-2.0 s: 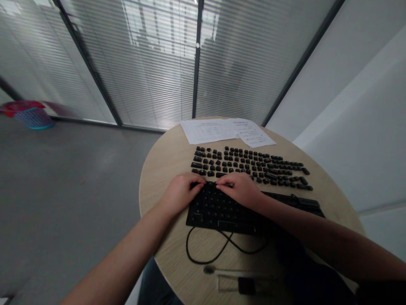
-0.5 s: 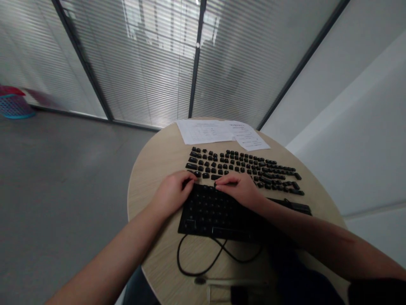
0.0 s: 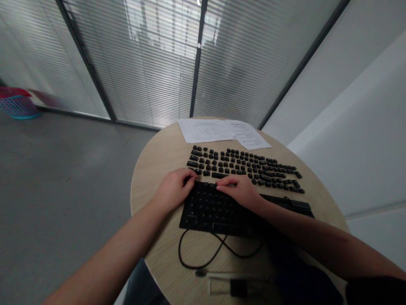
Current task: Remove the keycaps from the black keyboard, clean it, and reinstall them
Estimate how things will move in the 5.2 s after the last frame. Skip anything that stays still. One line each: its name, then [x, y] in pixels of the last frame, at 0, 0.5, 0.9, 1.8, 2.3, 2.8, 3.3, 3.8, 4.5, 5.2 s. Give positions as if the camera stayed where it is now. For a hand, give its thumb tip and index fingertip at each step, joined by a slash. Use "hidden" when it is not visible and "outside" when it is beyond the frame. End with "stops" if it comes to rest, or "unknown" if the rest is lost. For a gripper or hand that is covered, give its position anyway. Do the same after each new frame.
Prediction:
black keycap: [228, 150] [228, 150] [230, 147] [229, 184] [223, 187] [224, 186] [224, 187] [225, 187] [250, 169] [247, 172]
right hand: [218, 188]/[217, 188] [221, 180]/[219, 181] [231, 147]/[229, 146] [232, 187]/[226, 187] [225, 188]/[219, 188] [226, 188]/[221, 188] [226, 189]/[220, 189] [227, 188]/[222, 189] [253, 170]/[251, 166] [250, 172]/[249, 168]

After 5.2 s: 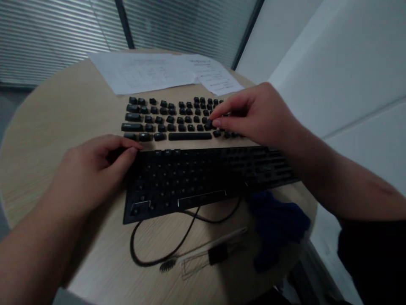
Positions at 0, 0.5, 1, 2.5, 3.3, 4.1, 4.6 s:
black keycap: [209, 124] [192, 148] [184, 154] [184, 155] [184, 155] hidden hidden
black keycap: [197, 99] [197, 99] [197, 99] [195, 117] [197, 150] [191, 153] [191, 153]
right hand: [213, 123]/[213, 118] [195, 149]/[191, 150] [185, 154]/[180, 157] [198, 117]/[192, 116] [200, 151]/[193, 152] [202, 138]/[194, 137] [203, 100]/[200, 100]

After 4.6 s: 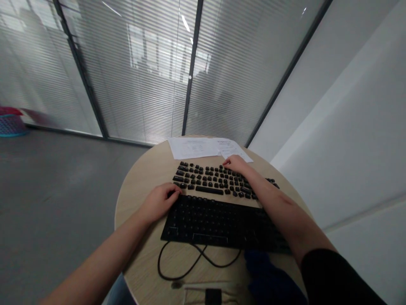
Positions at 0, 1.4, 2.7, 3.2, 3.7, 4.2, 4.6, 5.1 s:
black keycap: [223, 164] [219, 201] [219, 201] [219, 201] hidden hidden hidden hidden
black keycap: [227, 168] [227, 168] [226, 197] [224, 203] [220, 200] stops
black keycap: [231, 169] [231, 169] [231, 169] [231, 169] [236, 164] [232, 164] [229, 202] [228, 202]
right hand: [225, 166]/[222, 166] [220, 204]/[217, 206] [229, 197]/[226, 197] [226, 206]/[222, 207] [236, 165]/[234, 164] [232, 167]/[231, 166] [231, 206]/[228, 207] [229, 206]/[227, 208]

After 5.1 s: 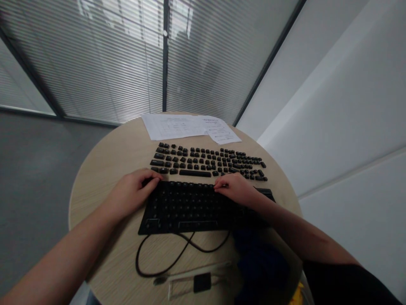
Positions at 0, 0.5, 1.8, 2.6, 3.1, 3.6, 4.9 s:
black keycap: [222, 150] [227, 145] [222, 185] [220, 185] [220, 185] [220, 185] hidden
black keycap: [226, 151] [226, 151] [226, 151] [226, 145] [225, 147] [230, 186] [224, 185]
left hand: [160, 179]/[161, 181] [159, 179]/[161, 181] [161, 179]/[159, 179] [158, 175]/[155, 179] stops
right hand: [216, 190]/[213, 192] [226, 146]/[225, 145] [223, 189]/[221, 190] [227, 148]/[225, 146] [227, 147]/[224, 147] [233, 190]/[227, 189] [233, 149]/[230, 148]

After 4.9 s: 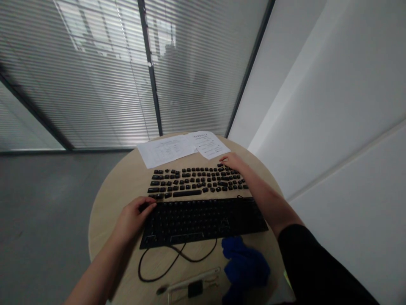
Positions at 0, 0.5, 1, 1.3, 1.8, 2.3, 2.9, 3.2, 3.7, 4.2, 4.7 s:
black keycap: [221, 161] [221, 163] [220, 201] [219, 201] [221, 200] [221, 200] [221, 200] hidden hidden hidden hidden
black keycap: hidden hidden [223, 165] [223, 165] [227, 164] [222, 162] [225, 201] [226, 200] [225, 200] [228, 200] [228, 200]
right hand: [222, 163]/[220, 162] [221, 167]/[219, 166] [221, 203]/[218, 203] [222, 203]/[218, 205] [227, 168]/[224, 167] [223, 163]/[221, 163] [226, 202]/[223, 202] [227, 202]/[223, 202] [226, 203]/[222, 204] [231, 169]/[227, 168] [228, 165]/[225, 164]

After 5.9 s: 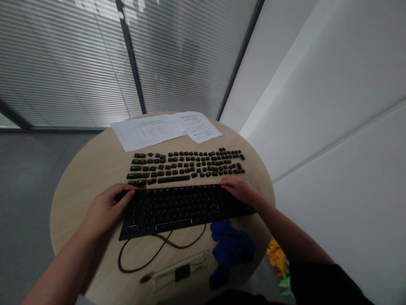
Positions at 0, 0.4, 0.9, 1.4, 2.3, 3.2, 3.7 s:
black keycap: [221, 149] [221, 149] [221, 149] [222, 146] [228, 183] [226, 186] [226, 186]
right hand: [222, 186]/[218, 187] [223, 186]/[218, 187] [222, 184]/[218, 185] [223, 147]/[220, 146] [230, 186]/[227, 183] [228, 186]/[218, 178] [227, 178]/[220, 170]

